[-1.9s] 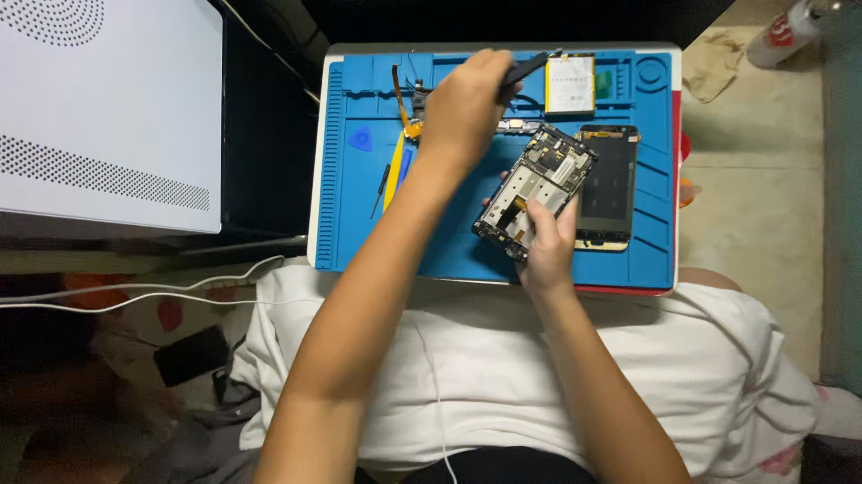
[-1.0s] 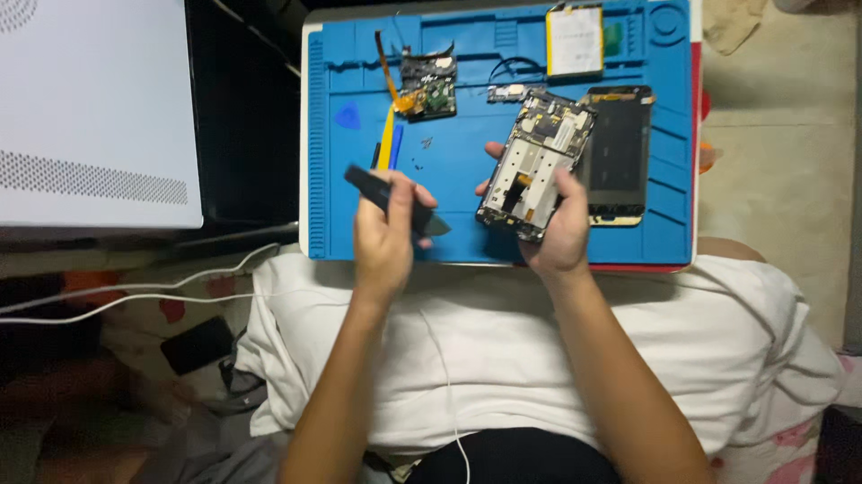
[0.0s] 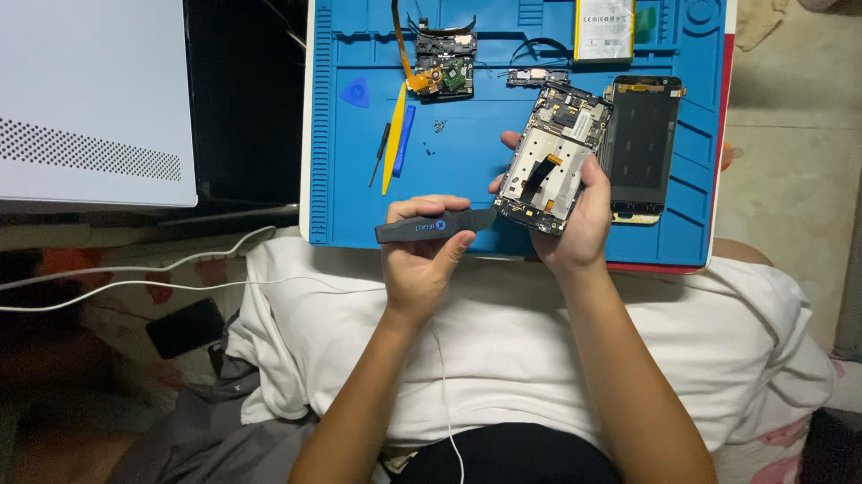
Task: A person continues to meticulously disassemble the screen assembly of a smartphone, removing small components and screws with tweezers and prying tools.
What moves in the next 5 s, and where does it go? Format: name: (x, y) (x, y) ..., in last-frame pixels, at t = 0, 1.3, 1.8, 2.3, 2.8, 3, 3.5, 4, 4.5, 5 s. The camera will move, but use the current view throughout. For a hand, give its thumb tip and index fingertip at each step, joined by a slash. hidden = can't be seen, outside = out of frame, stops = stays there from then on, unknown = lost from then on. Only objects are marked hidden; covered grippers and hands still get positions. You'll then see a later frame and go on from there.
black-handled metal pry tool: (435, 226) (440, 231) (447, 232) (453, 235) (456, 229) (467, 235) (476, 242) stops
small narrow circuit board: (531, 216) (532, 217) (534, 217) (537, 218) (535, 219) (536, 219) (533, 219) (533, 217) (534, 216) (420, 168)
left hand: (476, 236)/(438, 220) (480, 239)/(441, 228) (486, 242)/(447, 231) (492, 243)/(456, 229) (498, 243)/(461, 225) (512, 249)/(472, 231) (515, 252)/(478, 240) (517, 252)/(480, 238) (524, 252)/(484, 241) (503, 251)/(481, 247)
right hand: (585, 162)/(549, 124) (584, 161)/(547, 123) (579, 164)/(545, 126) (579, 163)/(541, 129) (579, 164)/(536, 136) (583, 164)/(535, 136) (581, 166)/(537, 145) (586, 163)/(533, 144) (584, 162)/(523, 149) (578, 169)/(538, 142)

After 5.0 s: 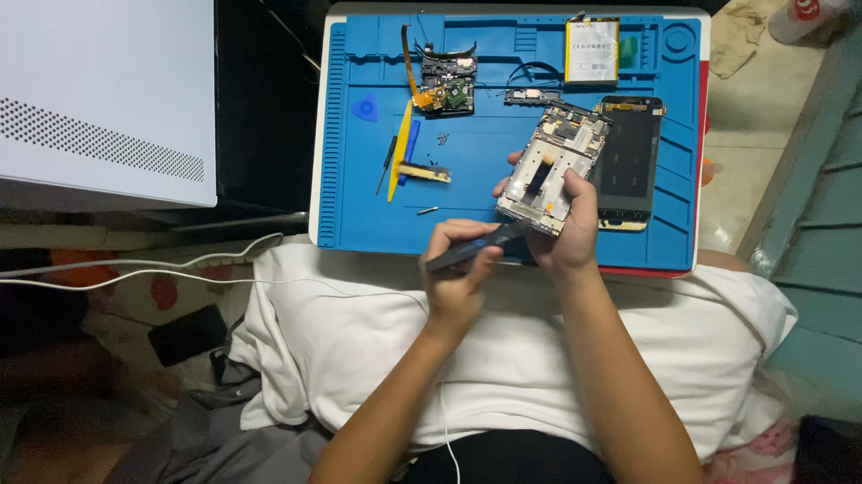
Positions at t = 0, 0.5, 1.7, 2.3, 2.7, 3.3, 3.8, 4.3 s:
black-handled metal pry tool: (475, 247) (407, 177) (528, 107) (360, 135) (361, 135) (349, 160) stops
phone mid-frame chassis: (554, 168) (556, 167) (562, 168) (543, 168) (526, 175) (538, 148) (515, 174) (515, 150)
small narrow circuit board: (426, 172) (425, 171) hidden (528, 97) stops
left hand: (502, 248)/(481, 246) (416, 191)/(419, 169) (516, 106)/(517, 112) (367, 159)/(353, 127) (389, 171)/(390, 150) (441, 222)/(450, 208) (446, 337)/(453, 322) outside
right hand: (570, 176)/(533, 153) (570, 176)/(545, 150) (581, 175)/(555, 141) (551, 184)/(535, 147) (537, 193)/(535, 169) (536, 165)/(544, 138) (506, 178)/(520, 154) (504, 159)/(516, 132)

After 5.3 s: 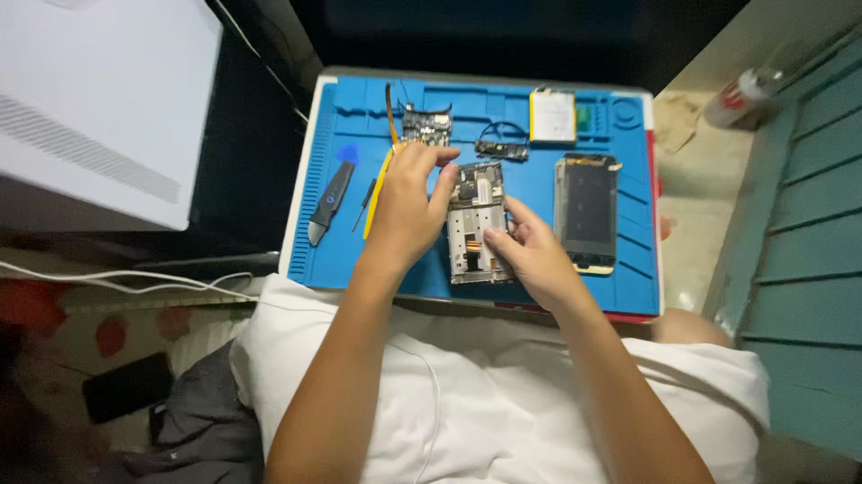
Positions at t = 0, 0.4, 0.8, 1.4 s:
phone mid-frame chassis: (478, 223) (469, 221) (462, 194) hidden
left hand: (453, 173)/(459, 160) (436, 177)/(451, 174) (412, 154)/(427, 152) unknown
right hand: (477, 238)/(479, 194) (521, 253)/(523, 211) (714, 381)/(717, 361) (712, 287)/(726, 294)

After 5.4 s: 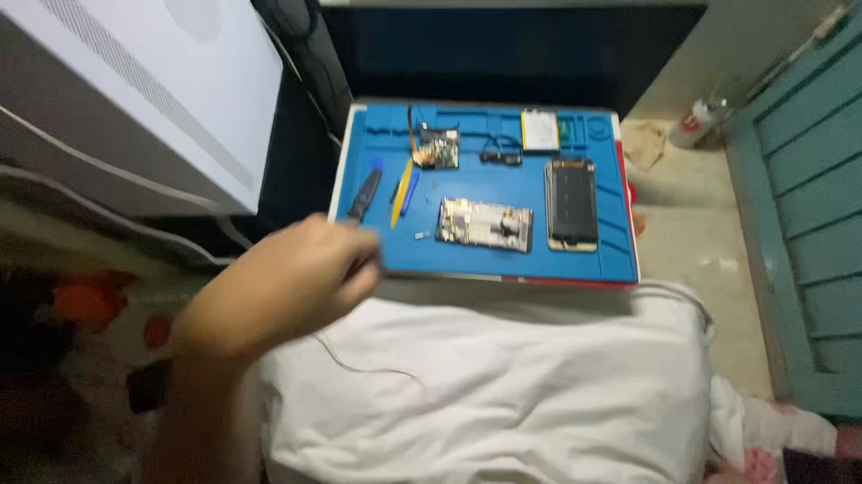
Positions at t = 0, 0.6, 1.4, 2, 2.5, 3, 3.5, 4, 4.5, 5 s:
small silver screwdriver bit: (422, 235) (422, 235) (422, 235) (422, 235) (422, 238) (423, 242) (449, 229) (480, 213) (454, 182) (457, 191)
left hand: (367, 282)/(359, 292) (473, 253)/(472, 214) (376, 194)/(369, 182) (423, 242)/(420, 233) (417, 244)/(415, 244) (417, 245)/(412, 248) (427, 214)/(427, 214) (483, 218)/(482, 215) (454, 188)/(456, 180) (455, 195)/(455, 190)

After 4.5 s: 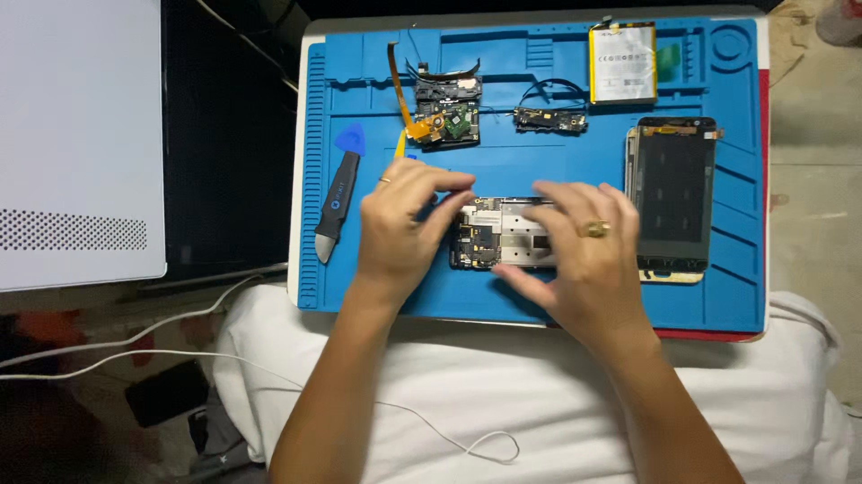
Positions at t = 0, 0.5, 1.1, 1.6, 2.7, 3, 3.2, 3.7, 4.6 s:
left hand: (473, 197)/(477, 187) (476, 199)/(476, 193) (475, 198)/(480, 194) (481, 202)/(481, 203) (481, 201)/(479, 205) (482, 202)/(478, 203) (482, 200)/(472, 209) (487, 202)/(473, 207) (477, 203)/(480, 199)
right hand: (504, 262)/(528, 216) (492, 271)/(516, 219) stops

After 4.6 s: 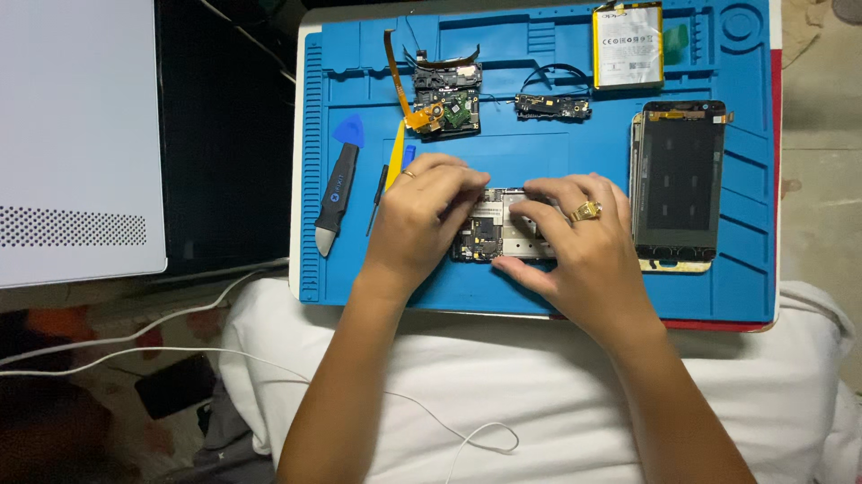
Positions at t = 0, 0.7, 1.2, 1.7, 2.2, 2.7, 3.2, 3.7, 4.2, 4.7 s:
small silver screwdriver bit: (485, 187) (486, 189) (487, 186) (488, 189) (487, 187) (486, 186) (455, 164) (413, 161) (399, 154) (418, 174)
left hand: (477, 194)/(481, 190) (481, 194)/(477, 196) (478, 193)/(485, 185) (485, 191)/(469, 201) (482, 192)/(481, 191) (482, 191)/(474, 188) (455, 174)/(448, 175) (421, 169)/(410, 174) (406, 164)/(395, 163) (420, 182)/(411, 179)
right hand: (494, 265)/(519, 218) (493, 265)/(518, 219) (493, 264)/(518, 218) (495, 265)/(519, 220) (494, 265)/(518, 219) (494, 266)/(518, 220) (492, 217)/(499, 191) (481, 192)/(488, 194) (438, 192)/(440, 195) (495, 256)/(505, 198)

